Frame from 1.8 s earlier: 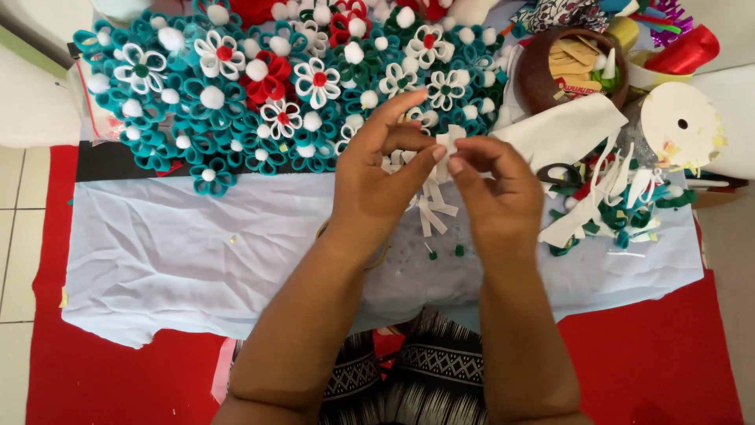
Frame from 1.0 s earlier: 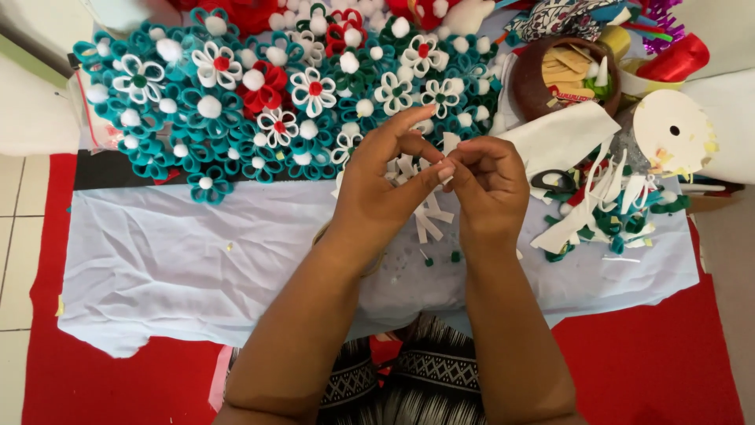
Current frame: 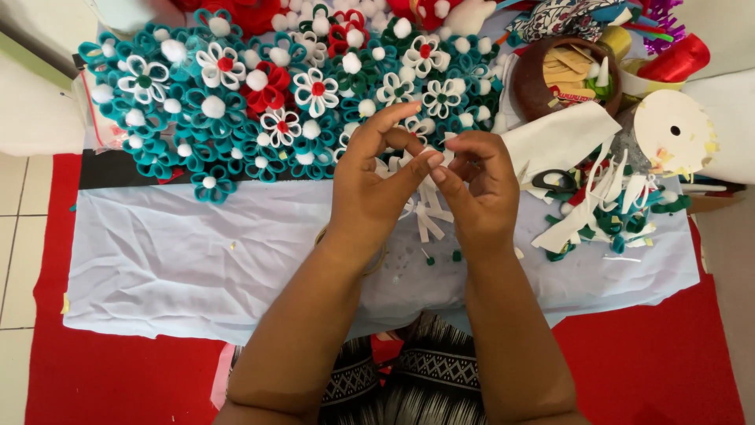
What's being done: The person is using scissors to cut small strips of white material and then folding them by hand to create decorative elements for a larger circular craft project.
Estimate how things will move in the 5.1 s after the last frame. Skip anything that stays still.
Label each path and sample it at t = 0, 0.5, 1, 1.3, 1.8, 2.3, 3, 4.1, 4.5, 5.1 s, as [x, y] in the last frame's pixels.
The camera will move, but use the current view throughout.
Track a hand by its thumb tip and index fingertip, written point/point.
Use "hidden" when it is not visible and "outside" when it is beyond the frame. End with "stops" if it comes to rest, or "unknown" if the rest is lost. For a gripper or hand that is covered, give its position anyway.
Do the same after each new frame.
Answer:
left hand: [437, 153]/[419, 108] [439, 157]/[429, 111] [442, 160]/[434, 108] [440, 156]/[433, 107] [434, 145]/[425, 101] [430, 143]/[422, 100] [441, 154]/[435, 105] [442, 166]/[477, 146] [448, 165]/[438, 108] [450, 160]/[434, 103]
right hand: [438, 165]/[450, 147] [459, 159]/[455, 161] [454, 158]/[445, 158] [460, 156]/[450, 156] [438, 152]/[449, 134] [451, 152]/[453, 142] [459, 149]/[459, 141] [487, 154]/[487, 154] [502, 152]/[505, 145] [465, 171]/[511, 150]

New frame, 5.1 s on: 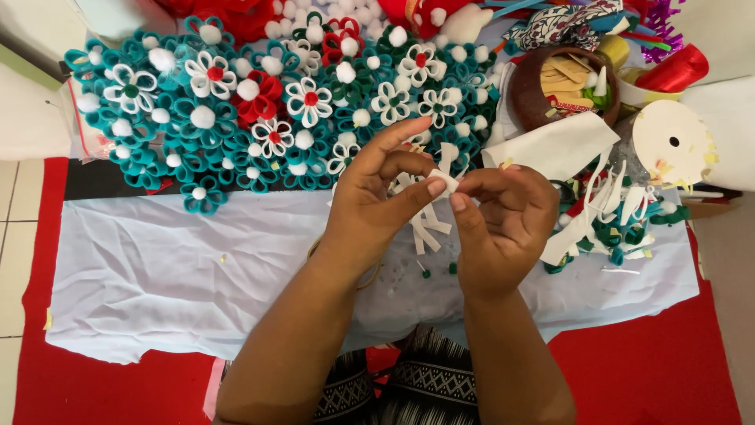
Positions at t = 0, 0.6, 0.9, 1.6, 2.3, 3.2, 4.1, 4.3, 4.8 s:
white felt strip: [444, 181] [465, 192] [465, 191] [460, 186] [459, 180] [438, 182] [435, 180] stops
left hand: [443, 183]/[427, 122] [409, 158]/[418, 157] [408, 158]/[425, 148] [412, 166]/[418, 167] [425, 176]/[425, 137] [437, 183]/[418, 125] [441, 183]/[426, 132] [428, 170]/[409, 126] [439, 183]/[423, 131]
right hand: [459, 193]/[507, 174] [485, 199]/[539, 189] [485, 199]/[539, 187] [477, 192]/[524, 183] [474, 185]/[519, 174] [453, 196]/[457, 195] [448, 180]/[452, 187] [441, 181]/[446, 167] [445, 181]/[446, 182]

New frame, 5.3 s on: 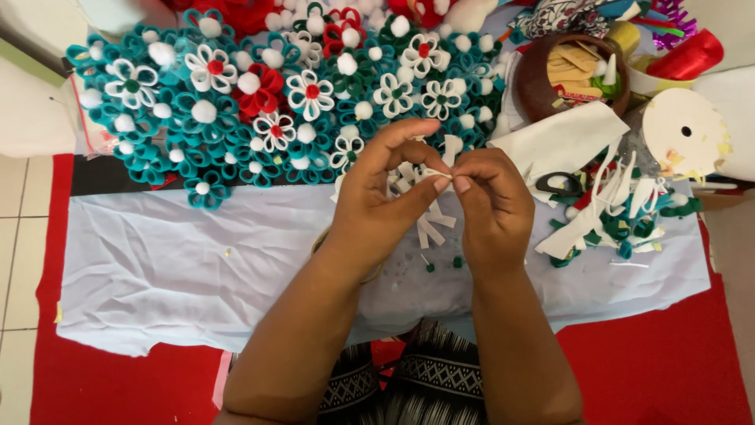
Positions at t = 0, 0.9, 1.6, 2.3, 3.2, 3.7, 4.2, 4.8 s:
white felt strip: [439, 175] [443, 168] [448, 172] [459, 169] [402, 172] hidden hidden hidden
white felt strip: [452, 149] [452, 149] [452, 149] [452, 149] [452, 149] [455, 151] [452, 164] [447, 180]
left hand: [449, 177]/[437, 125] [443, 167]/[434, 126] [453, 181]/[437, 115] [450, 177]/[440, 120] [363, 148]/[361, 128] [404, 147]/[414, 124] [432, 160]/[411, 98] [444, 172]/[429, 118]
right hand: [463, 173]/[454, 176] [456, 170]/[455, 164] [466, 180]/[461, 182] [477, 171]/[470, 162] [405, 179]/[406, 162] [442, 162]/[456, 174] [450, 176]/[445, 185] [449, 179]/[448, 187]

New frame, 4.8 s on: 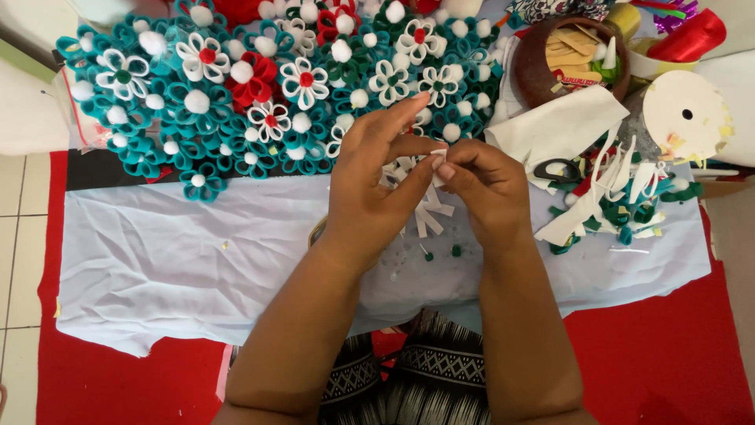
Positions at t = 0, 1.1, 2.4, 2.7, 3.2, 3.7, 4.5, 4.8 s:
white felt strip: [439, 163] [440, 167] [451, 162] [449, 155] [441, 155] [463, 194] [461, 186] [463, 186]
left hand: [436, 156]/[420, 101] [442, 157]/[424, 97] [440, 156]/[439, 108] [437, 154]/[434, 107] [441, 158]/[428, 106] [458, 199]/[473, 116] [454, 193]/[476, 126] [454, 191]/[477, 127]
right hand: [443, 165]/[442, 173] [453, 161]/[443, 166] [474, 151]/[463, 157] [455, 157]/[451, 152] [453, 159]/[451, 156] [465, 148]/[459, 153] [468, 144]/[459, 150] [464, 150]/[461, 150]

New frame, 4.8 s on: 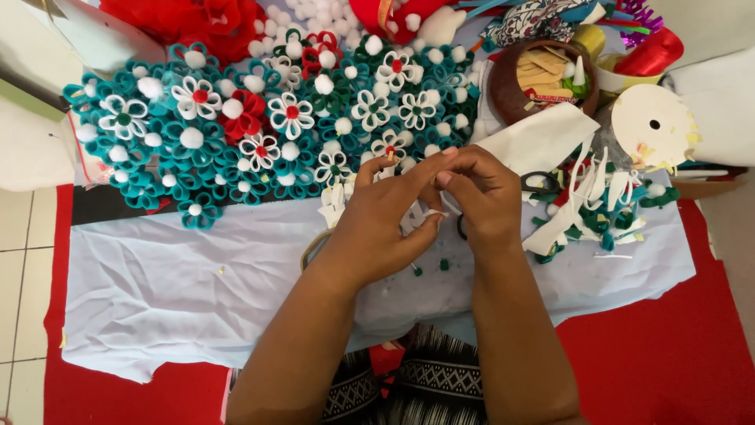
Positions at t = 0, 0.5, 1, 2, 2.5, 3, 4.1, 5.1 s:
white felt strip: [434, 214] [408, 176] [419, 178] [430, 184] [421, 171] [417, 179] [413, 168] [428, 182]
left hand: [436, 214]/[451, 155] [413, 177]/[374, 116] [418, 181]/[382, 128] [428, 190]/[401, 134] [412, 176]/[379, 124] [413, 176]/[383, 124] [417, 183]/[411, 157] [419, 184]/[408, 156]
right hand: [445, 173]/[441, 174] [467, 183]/[461, 176] [444, 182]/[442, 179] [441, 180]/[442, 177] [423, 180]/[423, 175] [422, 181]/[419, 181] [425, 178]/[417, 181] [442, 177]/[433, 174]

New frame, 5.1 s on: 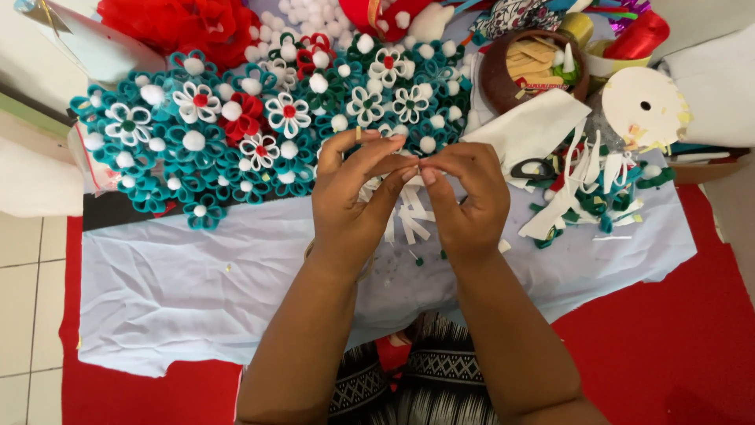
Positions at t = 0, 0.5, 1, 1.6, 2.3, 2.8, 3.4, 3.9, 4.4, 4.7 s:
white felt strip: [418, 170] [414, 172] [430, 166] [422, 169] [422, 170] [423, 170] [400, 163] [373, 208] hidden hidden
left hand: [409, 173]/[396, 145] [411, 173]/[396, 133] [414, 174]/[397, 135] [409, 173]/[393, 136] [412, 173]/[400, 141] [413, 171]/[402, 139] [390, 163]/[378, 126] [316, 157]/[298, 132] [310, 193]/[297, 152] [355, 160]/[363, 135]
right hand: [431, 164]/[422, 162] [419, 161]/[419, 168] [450, 162]/[446, 164] [428, 174]/[431, 163] [433, 170]/[431, 164] [437, 169]/[432, 167] [422, 164]/[422, 143] [371, 205]/[381, 207] [405, 192]/[407, 175] [418, 177]/[418, 182]

